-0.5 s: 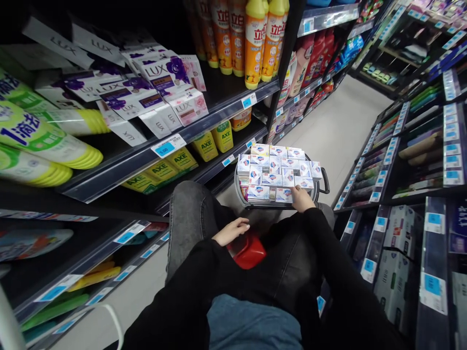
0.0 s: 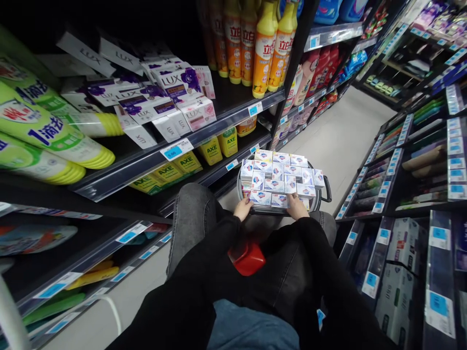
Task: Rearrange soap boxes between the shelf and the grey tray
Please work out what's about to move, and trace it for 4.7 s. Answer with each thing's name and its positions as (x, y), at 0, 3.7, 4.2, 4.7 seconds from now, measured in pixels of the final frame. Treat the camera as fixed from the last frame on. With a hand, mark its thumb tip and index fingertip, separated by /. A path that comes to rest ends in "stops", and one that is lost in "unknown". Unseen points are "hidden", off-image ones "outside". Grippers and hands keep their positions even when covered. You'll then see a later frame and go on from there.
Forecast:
purple and white LUX soap box: (182, 91) hidden (173, 91) (252, 185)
purple and white LUX soap box: (177, 79) hidden (168, 84) (254, 164)
left hand: (256, 201)/(252, 195) (183, 75)/(177, 82) (178, 101)/(152, 77) (262, 183)/(250, 159)

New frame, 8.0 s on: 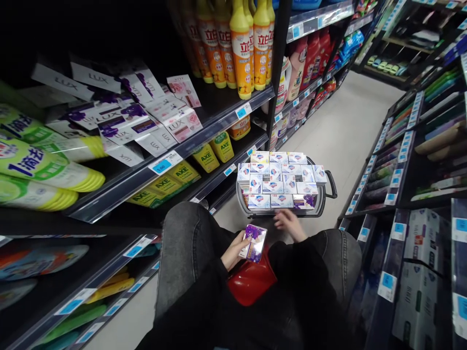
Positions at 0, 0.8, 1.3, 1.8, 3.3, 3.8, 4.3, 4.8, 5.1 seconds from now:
purple and white LUX soap box: (253, 242) (252, 224) (264, 189) (270, 163) stops
purple and white LUX soap box: (124, 125) (124, 125) (124, 125) (124, 125) (124, 125) (132, 124) (160, 144) (274, 179) (279, 179)
left hand: (254, 237)/(254, 234) (249, 238)/(239, 218) (245, 210)/(238, 193) (237, 209)/(237, 204) (239, 216)/(239, 213) stops
right hand: (277, 214)/(276, 212) (259, 233)/(260, 209) (271, 201)/(268, 181) (276, 173)/(276, 159) (225, 150)/(223, 131) (153, 138)/(124, 108) (151, 165)/(156, 131) (270, 186)/(285, 185) (271, 188)/(287, 182)

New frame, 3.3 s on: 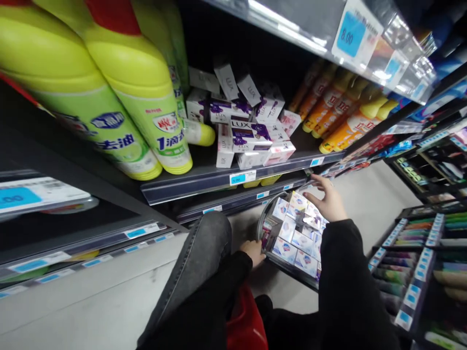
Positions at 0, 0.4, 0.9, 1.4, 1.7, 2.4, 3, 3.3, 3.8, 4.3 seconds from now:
purple and white LUX soap box: (250, 135) (251, 136) (350, 216) (316, 237) (315, 237) (317, 237) hidden hidden hidden (315, 244)
right hand: (304, 195)/(309, 177) (256, 154)/(252, 120) (320, 222)/(301, 172) (309, 242)/(322, 248) (303, 241)/(320, 244) (310, 231)/(324, 235) (303, 215)/(312, 211) (304, 216)/(312, 212) (304, 216)/(313, 213) (313, 229)/(327, 230)

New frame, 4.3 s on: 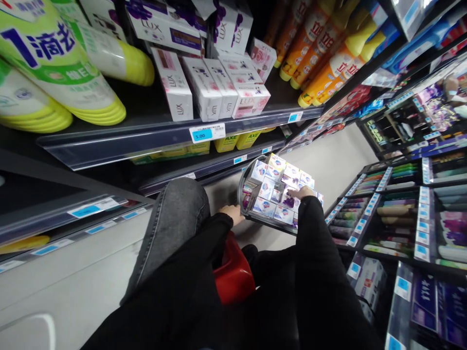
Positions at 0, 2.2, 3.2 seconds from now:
purple and white LUX soap box: (165, 29) (178, 31) (283, 185)
right hand: (288, 186)/(300, 186) (184, 58)/(186, 22) (278, 193)/(284, 185)

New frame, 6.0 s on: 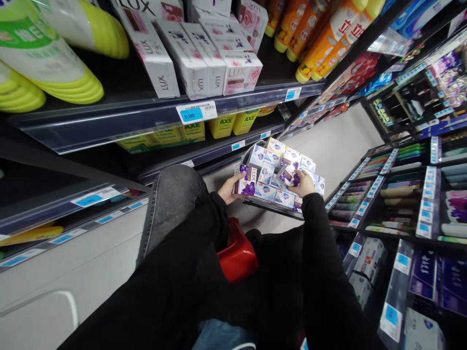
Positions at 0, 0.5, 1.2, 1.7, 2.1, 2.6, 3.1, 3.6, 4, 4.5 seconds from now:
purple and white LUX soap box: (291, 157) (291, 157) (291, 157) (289, 160) (280, 150) (272, 149) (272, 150) (274, 154) stops
purple and white LUX soap box: (289, 173) (270, 177) stops
purple and white LUX soap box: (247, 180) (245, 180) (244, 179) (243, 179) (243, 178) (243, 178) (242, 177) (259, 186) (295, 162) (288, 162)
left hand: (245, 174)/(253, 176) (244, 174)/(251, 175) (243, 173)/(250, 175) (243, 173)/(250, 175) (243, 173)/(250, 174) (243, 171)/(249, 174) (243, 171)/(248, 174) (257, 178)/(263, 177) (250, 175)/(253, 176) (250, 176)/(253, 178)
right hand: (288, 187)/(292, 172) (274, 187)/(275, 170) (272, 187)/(272, 169) (287, 170)/(289, 155) (275, 150)/(285, 146) (265, 152)/(279, 153) (267, 148)/(279, 149) (252, 200)/(262, 181) (302, 171)/(300, 156) (293, 169)/(289, 157)

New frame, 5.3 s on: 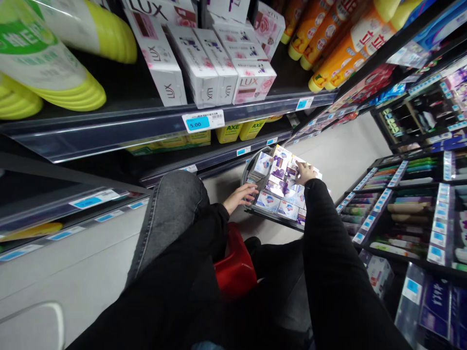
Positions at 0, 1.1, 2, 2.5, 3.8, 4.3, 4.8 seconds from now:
purple and white LUX soap box: hidden hidden outside hidden hidden (296, 192) (297, 191)
left hand: (256, 188)/(258, 187) (256, 190)/(259, 188) (253, 195)/(254, 192) (250, 192)/(252, 189) (252, 191)/(252, 188) (272, 182)/(266, 176) (269, 184)/(265, 179)
right hand: (296, 179)/(296, 161) (280, 192)/(288, 180) (206, 17)/outside unknown

